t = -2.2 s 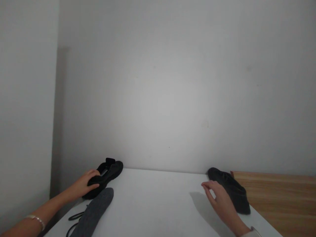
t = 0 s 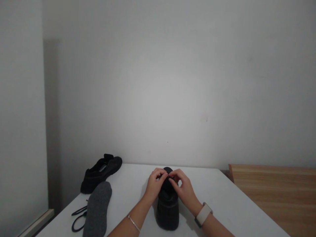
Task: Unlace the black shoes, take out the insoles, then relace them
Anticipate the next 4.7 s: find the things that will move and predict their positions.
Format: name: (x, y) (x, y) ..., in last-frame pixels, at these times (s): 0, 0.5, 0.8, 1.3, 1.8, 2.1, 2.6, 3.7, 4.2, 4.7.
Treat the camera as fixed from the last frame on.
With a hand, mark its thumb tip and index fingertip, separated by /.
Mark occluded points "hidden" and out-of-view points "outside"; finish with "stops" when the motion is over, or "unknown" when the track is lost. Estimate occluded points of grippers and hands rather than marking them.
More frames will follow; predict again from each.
left hand: (168, 174)/(168, 177) (167, 173)/(167, 174) (168, 174)/(168, 175) (167, 179)/(169, 176) (166, 177)/(167, 176) (166, 176)/(166, 175) (164, 171)/(165, 174) (164, 174)/(164, 177) (162, 175)/(163, 176) (162, 174)/(161, 177)
right hand: (170, 179)/(169, 177) (171, 182)/(168, 177) (172, 177)/(169, 176) (175, 174)/(173, 173) (170, 181)/(169, 175) (174, 176)/(173, 176) (171, 180)/(170, 180) (172, 177)/(173, 179) stops

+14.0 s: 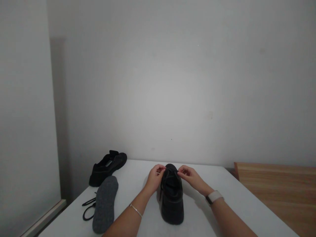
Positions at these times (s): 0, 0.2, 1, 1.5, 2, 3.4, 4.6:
right hand: (177, 172)/(179, 173) (179, 169)/(180, 173) (186, 165)/(182, 162) (182, 168)/(179, 168) (182, 166)/(180, 172) (180, 169)/(181, 171) (183, 166)/(183, 170)

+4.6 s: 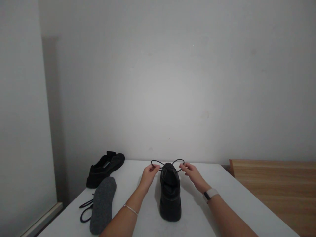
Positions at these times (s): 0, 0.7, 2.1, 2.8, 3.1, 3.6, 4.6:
black shoelace: (169, 167) (169, 167) (173, 176) (173, 171) (172, 165) (169, 166) (169, 168)
left hand: (160, 166)/(160, 168) (146, 158)/(150, 167) (164, 168)/(165, 169) (162, 166)/(163, 167) (161, 166)/(162, 165) (159, 165)/(159, 166) (154, 163)/(157, 163)
right hand: (181, 165)/(181, 168) (192, 158)/(191, 162) (176, 168)/(175, 170) (177, 166)/(177, 168) (180, 163)/(182, 164) (178, 168)/(178, 169) (181, 169)/(181, 169)

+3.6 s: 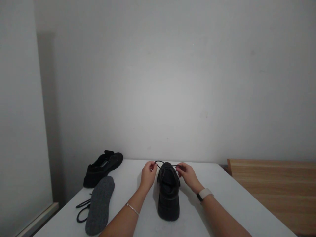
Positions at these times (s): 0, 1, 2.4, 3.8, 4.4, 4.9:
black shoelace: (167, 165) (167, 167) (168, 166) (114, 193) (110, 195) (110, 195)
left hand: (157, 164)/(157, 166) (152, 162)/(155, 162) (149, 162)/(150, 164) (109, 194)/(119, 185) (164, 182)/(168, 166) (166, 170)/(167, 171)
right hand: (176, 167)/(176, 168) (179, 168)/(179, 169) (186, 163)/(186, 163) (170, 169)/(168, 170) (169, 177)/(165, 168) (171, 165)/(171, 165)

